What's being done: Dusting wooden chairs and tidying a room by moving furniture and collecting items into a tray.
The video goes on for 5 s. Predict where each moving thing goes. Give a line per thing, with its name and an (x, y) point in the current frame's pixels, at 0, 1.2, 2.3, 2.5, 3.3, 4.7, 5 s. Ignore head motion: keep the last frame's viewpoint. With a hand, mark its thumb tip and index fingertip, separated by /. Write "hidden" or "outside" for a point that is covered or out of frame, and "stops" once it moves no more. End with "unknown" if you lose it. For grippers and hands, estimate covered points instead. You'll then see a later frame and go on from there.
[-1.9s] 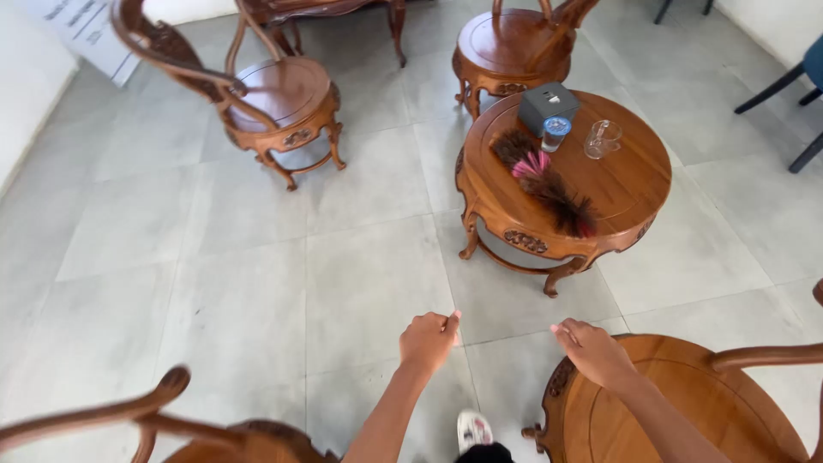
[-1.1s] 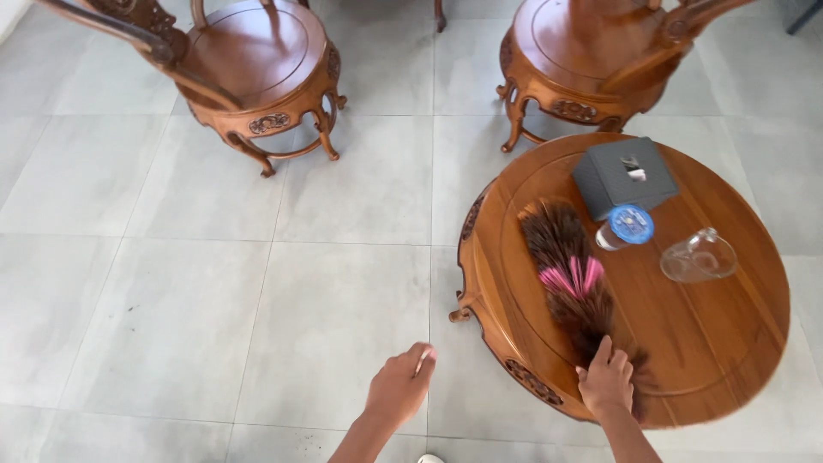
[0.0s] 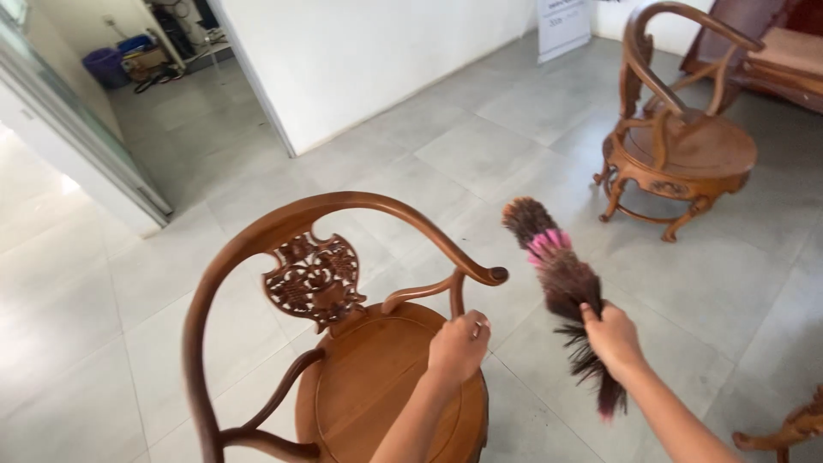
brown and pink feather duster: (567, 286) (244, 256) (298, 271) (492, 316) (541, 395) (344, 289) (321, 296)
left hand: (488, 327)/(488, 327) (257, 286)/(249, 260) (253, 301)/(260, 279) (253, 303)/(255, 275) (253, 296)/(247, 267) (241, 299)/(244, 266) (235, 298)/(246, 266)
right hand: (583, 302)/(591, 312) (302, 298)/(295, 267) (352, 314)/(355, 293) (496, 333)/(496, 344) (553, 425)/(562, 449) (363, 304)/(373, 307) (352, 333)/(361, 317)

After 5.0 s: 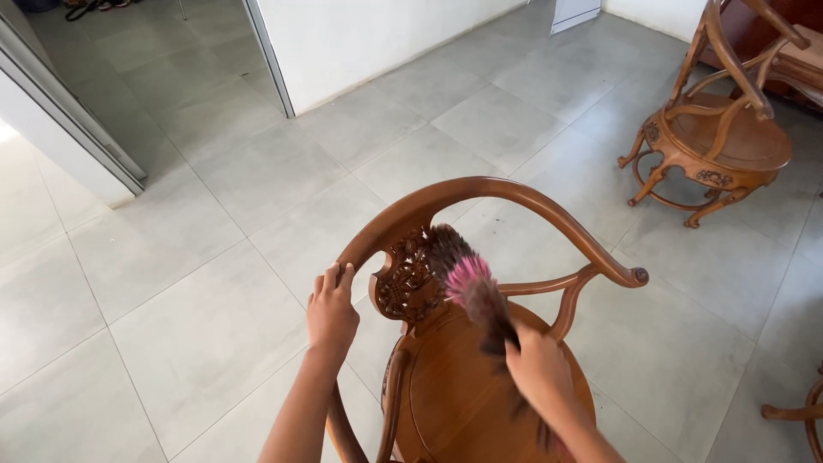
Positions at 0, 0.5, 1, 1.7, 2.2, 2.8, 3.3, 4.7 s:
brown and pink feather duster: (482, 302) (427, 303) (423, 304) (460, 356) (512, 333) (486, 308) (431, 335) (485, 309)
left hand: (340, 304)/(348, 264) (348, 291)/(358, 277) (346, 289)/(354, 280) (347, 287)/(357, 275) (346, 286)/(355, 277) stops
right hand: (506, 340)/(504, 320) (464, 338)/(454, 313) (450, 341)/(445, 311) (483, 369)/(467, 349) (517, 343)/(522, 348) (490, 328)/(484, 345) (434, 376)/(430, 381) (482, 340)/(472, 348)

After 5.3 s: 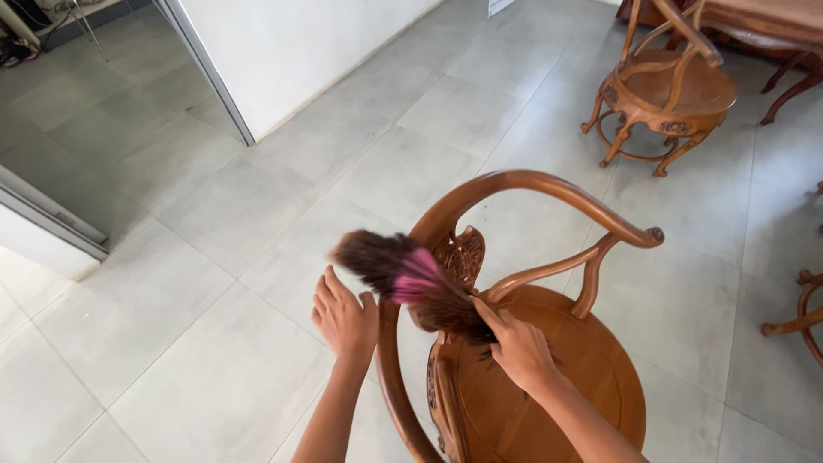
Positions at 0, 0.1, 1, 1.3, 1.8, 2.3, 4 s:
brown and pink feather duster: (435, 296) (477, 267) (689, 332) (434, 300) (490, 354) (514, 330) (622, 457)
left hand: (363, 292)/(326, 269) (367, 292)/(333, 264) (383, 286)/(358, 249) (379, 285)/(365, 257) (369, 305)/(356, 265) (402, 337)/(398, 296) (464, 390)/(467, 354)
right hand: (499, 340)/(481, 296) (519, 321)/(511, 276) (685, 332)/(689, 345) (480, 365)/(487, 320) (489, 396)/(487, 405) (523, 376)/(528, 371) outside

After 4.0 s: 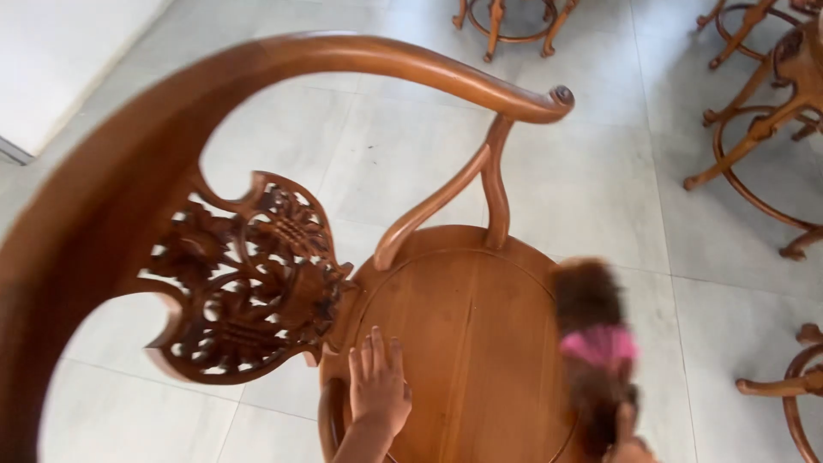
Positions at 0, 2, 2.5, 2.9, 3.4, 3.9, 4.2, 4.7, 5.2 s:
brown and pink feather duster: (599, 367) (549, 355) (523, 340) (496, 325) (450, 299) (477, 369) (466, 410) (426, 439) outside
left hand: (403, 386)/(394, 339) (386, 379)/(367, 337) (398, 389)/(366, 347) (414, 450)/(383, 401) (379, 428)/(342, 380) (350, 432)/(323, 373) (325, 426)/(307, 365) (316, 385)/(316, 329) (306, 388)/(331, 335)
right hand: (618, 454)/(625, 408) (568, 434)/(569, 395) unknown

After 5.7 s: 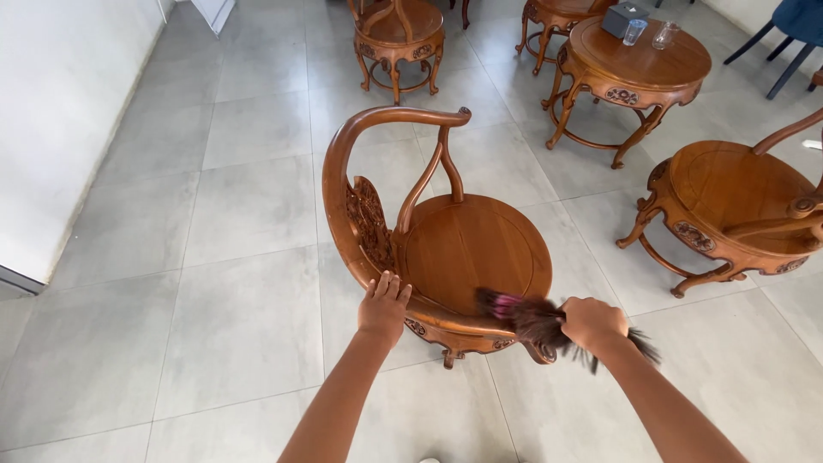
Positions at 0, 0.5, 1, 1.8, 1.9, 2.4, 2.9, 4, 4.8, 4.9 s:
brown and pink feather duster: (543, 322) (533, 352) (532, 350) (424, 306) (384, 266) (384, 244) (381, 202) (405, 289) (321, 237) (344, 251)
left hand: (394, 315)/(407, 282) (374, 325)/(369, 288) (375, 401)/(357, 359) (342, 385)/(331, 344) (331, 380)/(322, 339) (300, 337)/(296, 302) (287, 291)/(287, 269) (264, 290)/(265, 274) (312, 265)/(309, 254) (332, 283)/(335, 269)
right hand: (562, 320)/(567, 319) (597, 364)/(550, 344) (548, 355)/(539, 352) (439, 298)/(437, 295) (426, 266)/(406, 254) (388, 223)/(388, 222) (362, 224)/(361, 216) (376, 302)/(383, 289) (374, 239)/(389, 231) (372, 247)/(390, 236)

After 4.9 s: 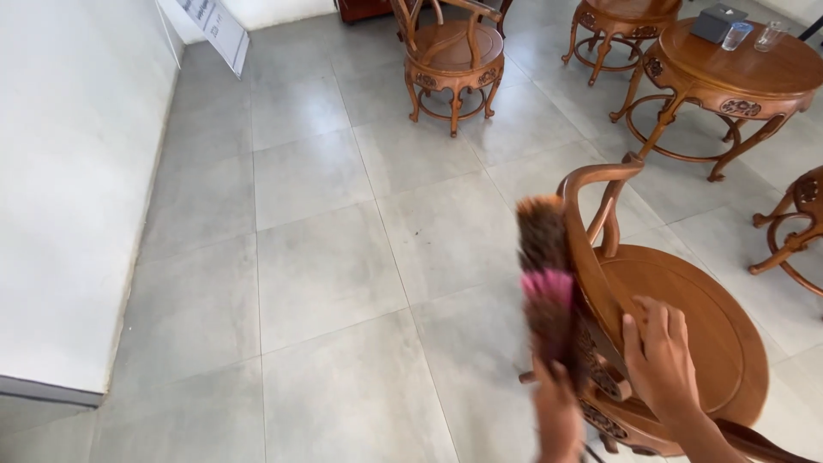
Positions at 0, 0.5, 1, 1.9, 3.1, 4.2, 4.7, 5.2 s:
brown and pink feather duster: (549, 315) (531, 358) (506, 348) (562, 304) (530, 301) (816, 243) (738, 219) (591, 273)
left hand: (557, 358)/(530, 335) (550, 396)/(535, 378) (523, 382)/(522, 370) (469, 357)/(461, 344) (505, 293)/(461, 294) (760, 265)/(747, 275) (702, 272)/(687, 283) (626, 280)/(607, 279)
right hand: (627, 318)/(638, 301) (613, 307)/(619, 304) (537, 376)/(543, 403) (572, 331)/(573, 328) (603, 344)/(587, 304) outside (786, 214)/(778, 215) (624, 272)/(605, 262)

